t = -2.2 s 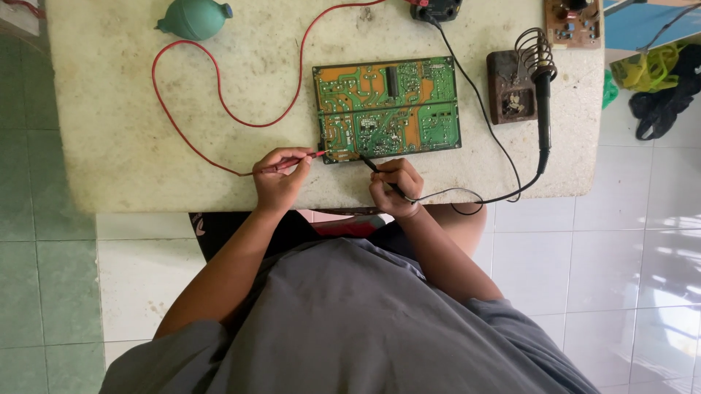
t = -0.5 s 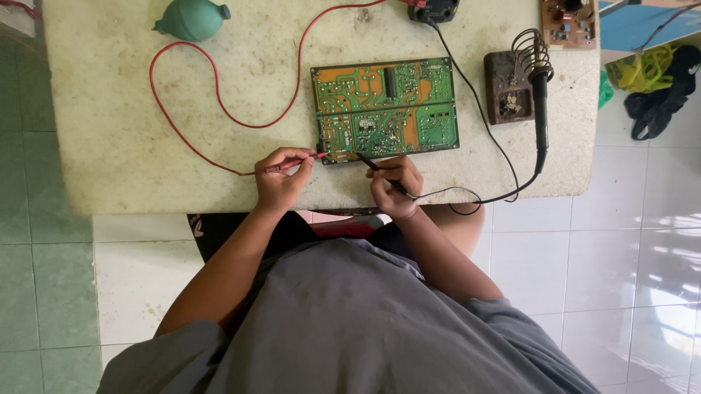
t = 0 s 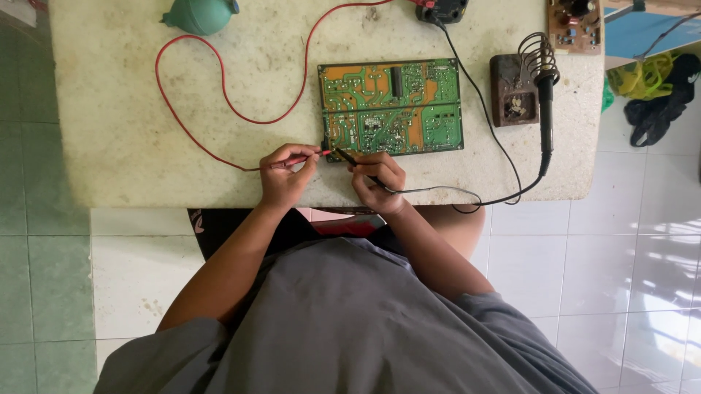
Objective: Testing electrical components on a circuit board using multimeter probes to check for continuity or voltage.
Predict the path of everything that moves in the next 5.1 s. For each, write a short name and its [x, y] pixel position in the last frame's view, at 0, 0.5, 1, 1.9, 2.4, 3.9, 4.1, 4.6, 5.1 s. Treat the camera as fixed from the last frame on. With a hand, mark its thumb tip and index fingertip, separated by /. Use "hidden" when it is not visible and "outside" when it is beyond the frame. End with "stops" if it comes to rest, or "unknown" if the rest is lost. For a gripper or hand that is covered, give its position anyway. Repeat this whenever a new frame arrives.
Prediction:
black multimeter probe: [363, 171] [364, 171] [364, 170] [376, 171] stops
right hand: [355, 165]/[355, 170] [356, 166]/[357, 172] [356, 166]/[357, 172] [366, 163]/[369, 172] stops

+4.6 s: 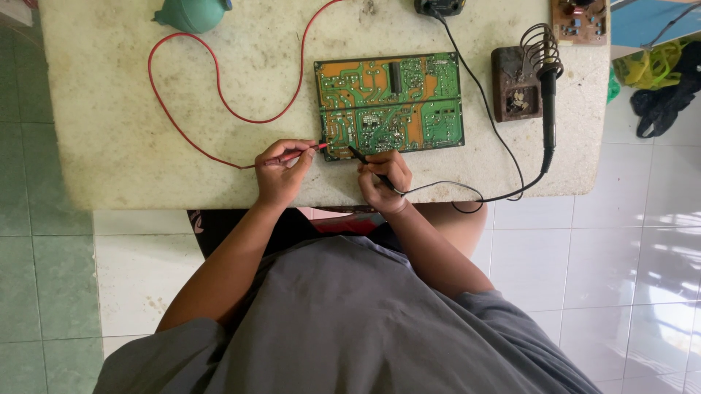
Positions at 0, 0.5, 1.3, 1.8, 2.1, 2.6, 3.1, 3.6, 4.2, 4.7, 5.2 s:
red multimeter probe: [290, 155] [291, 155] [287, 133] [288, 133] [287, 134] [287, 134] [295, 135] stops
left hand: [315, 150]/[309, 148] [315, 150]/[309, 148] [309, 124]/[304, 122] [309, 123]/[306, 121] [309, 124]/[306, 122] [309, 123]/[306, 121] [319, 125]/[314, 123] stops

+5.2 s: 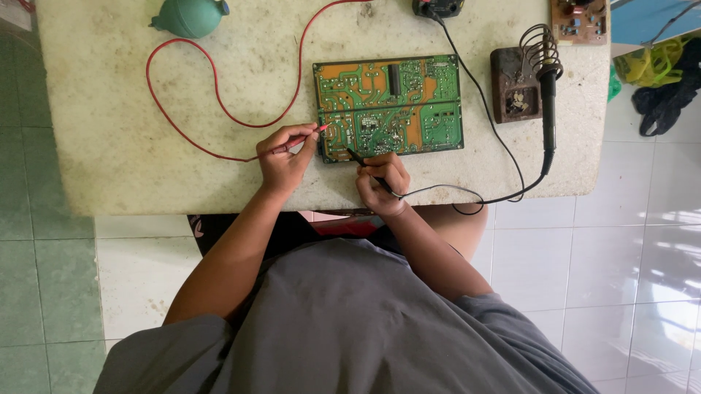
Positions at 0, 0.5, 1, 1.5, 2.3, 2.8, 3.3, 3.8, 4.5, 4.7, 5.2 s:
red multimeter probe: [294, 142] [293, 141] [293, 141] [293, 141] [294, 144] [298, 146] [299, 146] [310, 151] stops
left hand: [317, 133]/[312, 131] [317, 132]/[312, 129] [318, 131]/[313, 130] [319, 131]/[314, 130] [321, 134]/[315, 131] [327, 134]/[321, 134] [326, 134]/[321, 135] [334, 140]/[330, 141] stops
right hand: [364, 164]/[368, 174] [364, 165]/[368, 174] [371, 162]/[373, 173] [373, 161]/[372, 171] [371, 162]/[371, 171] [370, 162]/[370, 171] [372, 162]/[372, 171] [371, 162]/[372, 172] [371, 161]/[372, 171] [378, 162]/[380, 173] [379, 158]/[381, 170]

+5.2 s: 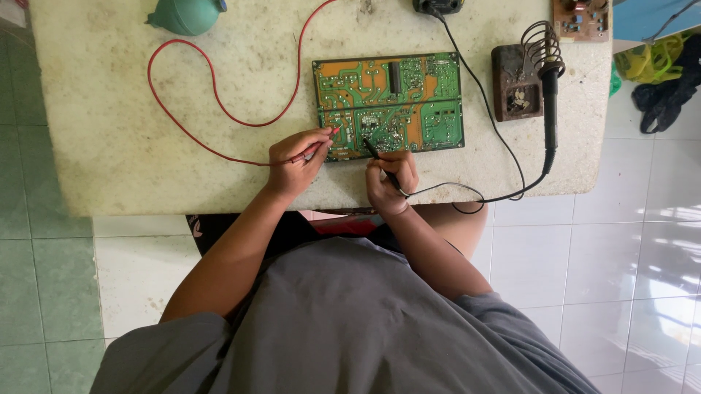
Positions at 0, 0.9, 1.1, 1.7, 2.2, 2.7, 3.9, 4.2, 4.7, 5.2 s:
black multimeter probe: [384, 169] [383, 168] [383, 168] [383, 168] [382, 171] [379, 169] [378, 169] [378, 169] [378, 170] [418, 154]
left hand: [332, 139]/[329, 140] [343, 150]/[341, 150] stops
right hand: [378, 157]/[381, 169] [378, 157]/[380, 169] [379, 157]/[380, 169] [379, 157]/[380, 169] [376, 161]/[378, 174] [373, 160]/[375, 171] [373, 161]/[374, 172] [373, 161]/[373, 171] [372, 161]/[373, 172] [408, 149]/[411, 151]

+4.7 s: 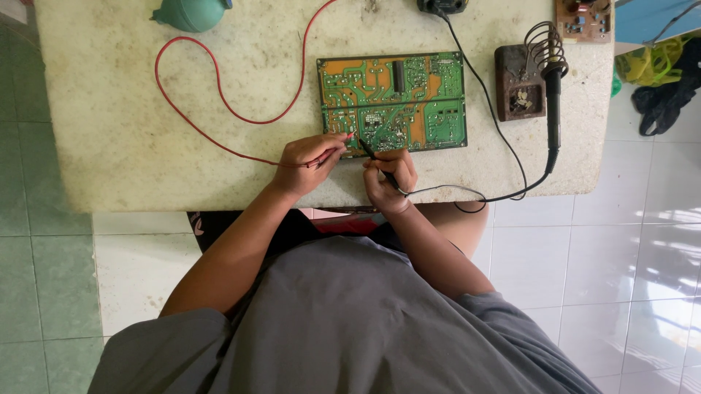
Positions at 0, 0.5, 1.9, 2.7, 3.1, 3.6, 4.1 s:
red multimeter probe: [325, 154] [326, 153] [323, 154] [325, 154] [315, 139] [336, 134] [336, 133]
black multimeter probe: [381, 167] [422, 152] [413, 144] stops
left hand: [346, 147]/[345, 147] [344, 147]/[345, 145] [346, 150]/[345, 150] [345, 150]/[345, 149] [342, 133]/[339, 131] [360, 128]/[359, 126] [359, 125]/[356, 124]
right hand: [375, 159]/[377, 170] [412, 147]/[414, 149] [405, 136]/[411, 141] stops

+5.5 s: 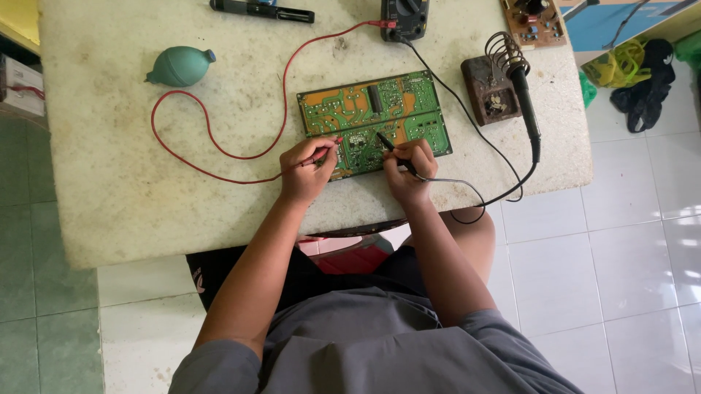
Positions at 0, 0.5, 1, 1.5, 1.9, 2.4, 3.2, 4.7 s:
black multimeter probe: [400, 156] [399, 156] [413, 170] stops
left hand: [336, 143]/[336, 145] [337, 143]/[335, 145] [336, 143]/[335, 145] [337, 142]/[335, 144] [337, 143]/[335, 145] [336, 143]/[334, 144] [335, 143]/[335, 145] [342, 156]/[341, 160]
right hand: [391, 150]/[397, 157] [390, 150]/[396, 156] [405, 165]/[409, 170] stops

